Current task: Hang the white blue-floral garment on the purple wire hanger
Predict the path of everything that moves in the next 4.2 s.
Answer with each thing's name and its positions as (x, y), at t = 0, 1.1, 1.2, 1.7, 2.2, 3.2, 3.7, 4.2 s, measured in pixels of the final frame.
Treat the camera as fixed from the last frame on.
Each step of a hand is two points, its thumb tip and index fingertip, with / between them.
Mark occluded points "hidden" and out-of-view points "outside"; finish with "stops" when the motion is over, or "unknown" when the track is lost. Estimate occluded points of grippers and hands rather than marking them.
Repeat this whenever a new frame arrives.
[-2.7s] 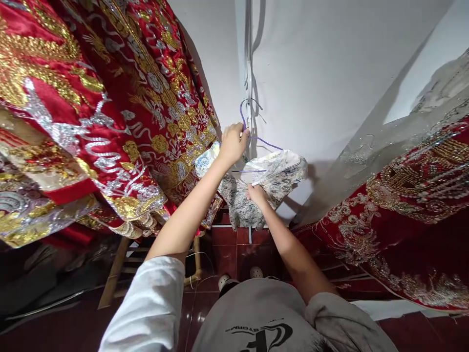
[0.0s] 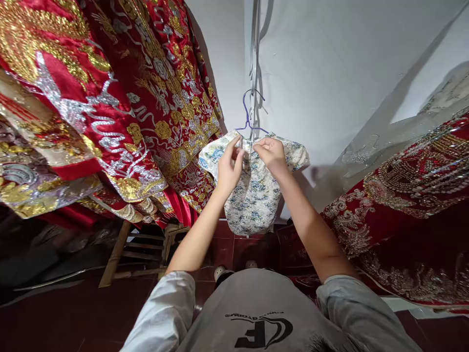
white blue-floral garment: (253, 181) (259, 203) (258, 208) (258, 214) (243, 209) (259, 186) (262, 185) (249, 188)
purple wire hanger: (249, 130) (249, 130) (249, 130) (249, 130) (249, 130) (257, 137) (246, 131) (242, 132)
left hand: (245, 154)/(245, 145) (249, 179)/(250, 181) (253, 180)/(254, 182) (250, 219)/(252, 217) (221, 209)/(223, 204) (216, 155)/(223, 152) (212, 141)/(217, 136) (220, 130)/(223, 134)
right hand: (253, 144)/(255, 149) (260, 190)/(256, 198) (260, 187)/(253, 195) (258, 183)/(261, 179) (257, 161)/(254, 159) (302, 158)/(312, 134) unknown

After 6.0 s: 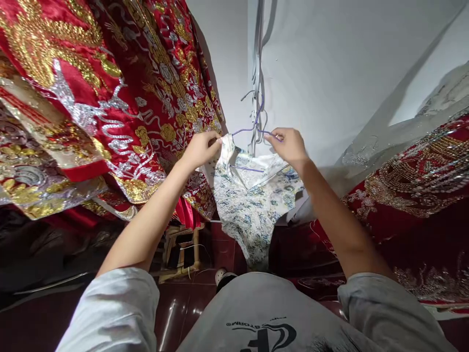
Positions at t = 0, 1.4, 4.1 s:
white blue-floral garment: (251, 198) (250, 175) (252, 215)
left hand: (223, 140)/(225, 140) (252, 206)/(251, 203) (256, 188)/(257, 187)
right hand: (266, 134)/(269, 137) (252, 200)/(253, 210) unknown

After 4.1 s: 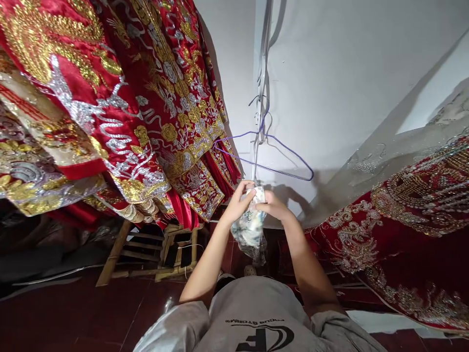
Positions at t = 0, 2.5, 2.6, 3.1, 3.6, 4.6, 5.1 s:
white blue-floral garment: (251, 221) (273, 199) (268, 210) (223, 209) (253, 184) (250, 181) (252, 177)
purple wire hanger: (262, 150) (265, 149) (261, 161) (220, 164) (242, 131) (254, 140) (253, 140)
left hand: (256, 193)/(257, 192) (252, 136)/(253, 134) (260, 150)/(260, 150) (225, 152)/(218, 154) (241, 114)/(240, 117) (254, 131)/(254, 130) (252, 207)/(252, 205)

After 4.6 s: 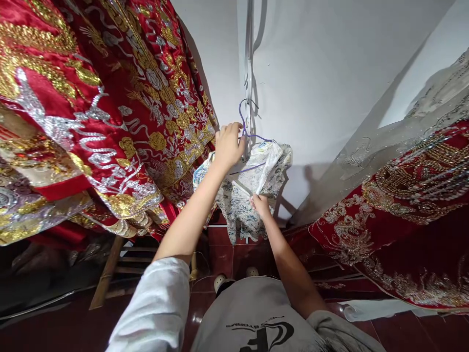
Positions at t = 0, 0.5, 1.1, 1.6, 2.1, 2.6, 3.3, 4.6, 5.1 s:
white blue-floral garment: (245, 184) (247, 179) (249, 184) (243, 184) (237, 183) (244, 213) (234, 211) (256, 191) (251, 185)
purple wire hanger: (246, 144) (246, 143) (246, 143) (246, 143) (246, 143) (246, 143) (246, 143) (243, 145) (239, 125)
left hand: (246, 134)/(245, 133) (249, 210)/(250, 208) (246, 210)/(246, 214) (242, 195)/(243, 191) (195, 150)/(201, 153) (227, 191)/(230, 193) (224, 196)/(226, 196) (231, 142)/(233, 141) (240, 106)/(239, 116)
right hand: (252, 194)/(251, 202) (250, 203)/(252, 212) (251, 179)/(253, 186) (249, 155)/(246, 163) unknown

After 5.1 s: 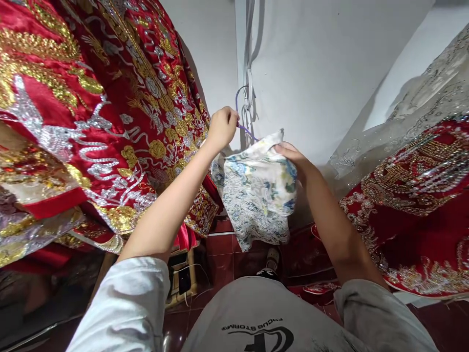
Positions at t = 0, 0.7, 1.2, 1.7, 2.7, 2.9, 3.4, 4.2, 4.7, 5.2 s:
white blue-floral garment: (256, 189) (237, 230) (260, 208) (255, 192) (246, 187) (251, 187) (247, 187) (256, 182) (260, 215) (263, 212)
purple wire hanger: (242, 129) (254, 170) (274, 145) (255, 147) (250, 148) stops
left hand: (240, 111)/(240, 121) (259, 143)/(254, 157) (232, 146)/(235, 138) (224, 159)/(213, 148) (238, 210)/(238, 206) (241, 210)/(242, 214) (246, 198)/(245, 198) (213, 184)/(215, 187) (253, 184)/(254, 186) (249, 223)/(244, 229)
right hand: (272, 144)/(265, 147) (261, 161)/(249, 158) (280, 126)/(291, 143) (258, 145)/(265, 150) (240, 202)/(243, 215) (240, 206)/(243, 216) (249, 148)/(249, 160) (247, 192)/(247, 201) (260, 190)/(256, 196) unknown

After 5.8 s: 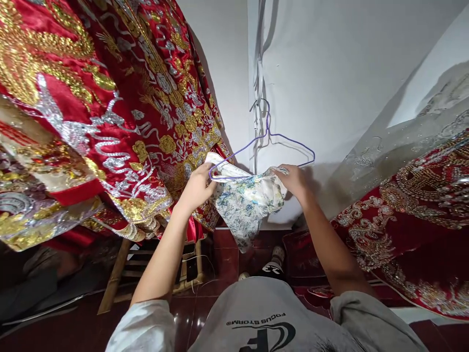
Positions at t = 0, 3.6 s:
white blue-floral garment: (247, 200) (238, 193)
purple wire hanger: (266, 150) (243, 126)
left hand: (216, 180)/(221, 175) (246, 100)/(263, 118)
right hand: (272, 170)/(275, 174) (283, 226)/(275, 226)

